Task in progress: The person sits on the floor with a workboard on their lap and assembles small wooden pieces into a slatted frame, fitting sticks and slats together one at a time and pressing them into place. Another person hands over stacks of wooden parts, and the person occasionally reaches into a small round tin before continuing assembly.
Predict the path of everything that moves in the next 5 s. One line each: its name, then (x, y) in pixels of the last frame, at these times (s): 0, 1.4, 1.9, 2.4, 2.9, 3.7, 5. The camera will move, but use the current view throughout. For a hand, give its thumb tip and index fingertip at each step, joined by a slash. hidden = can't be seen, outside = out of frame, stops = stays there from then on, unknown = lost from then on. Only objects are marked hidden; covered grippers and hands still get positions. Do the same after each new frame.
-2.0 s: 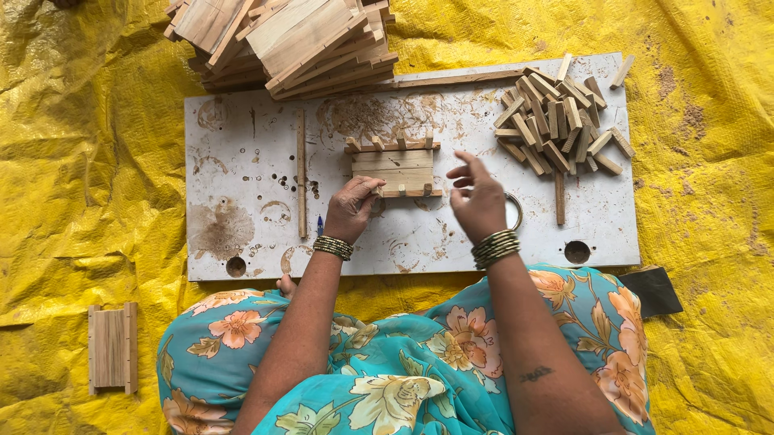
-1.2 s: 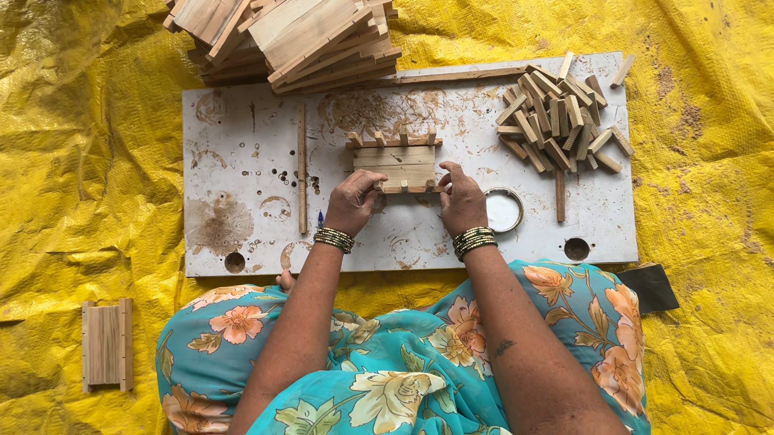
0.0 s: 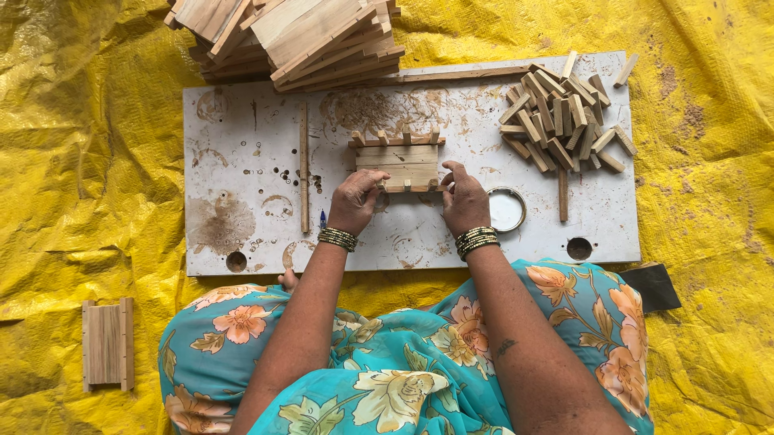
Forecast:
left hand: (377, 189)/(387, 174) (385, 197)/(380, 161) (357, 189)/(352, 176) (368, 192)/(364, 184) (369, 193)/(362, 181) (296, 208)/(285, 188) (425, 237)/(423, 217)
right hand: (443, 194)/(444, 165) (444, 195)/(445, 161) (448, 189)/(452, 152) (455, 183)/(461, 145) (459, 179)/(460, 140) (636, 158)/(683, 133) (484, 215)/(508, 179)

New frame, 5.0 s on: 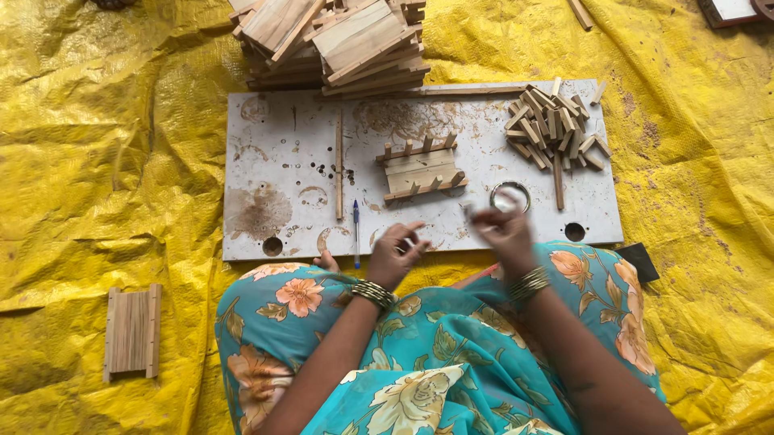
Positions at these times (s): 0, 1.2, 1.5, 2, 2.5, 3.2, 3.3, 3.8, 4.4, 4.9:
small wooden peg: (406, 243) (406, 233) (409, 232) (409, 234) (408, 234) (434, 225) stops
left hand: (425, 243)/(422, 225) (416, 232)/(414, 224) (421, 233)/(419, 225) (420, 234)/(419, 225) (419, 234)/(418, 226) (435, 233)/(437, 219) stops
right hand: (477, 224)/(497, 191) (532, 225)/(512, 190) (531, 226)/(513, 189) (543, 212)/(519, 188) (544, 212)/(521, 191) (478, 232)/(458, 217) (474, 231)/(451, 219) (476, 236)/(439, 216) (468, 231)/(435, 220) (465, 232)/(436, 220)

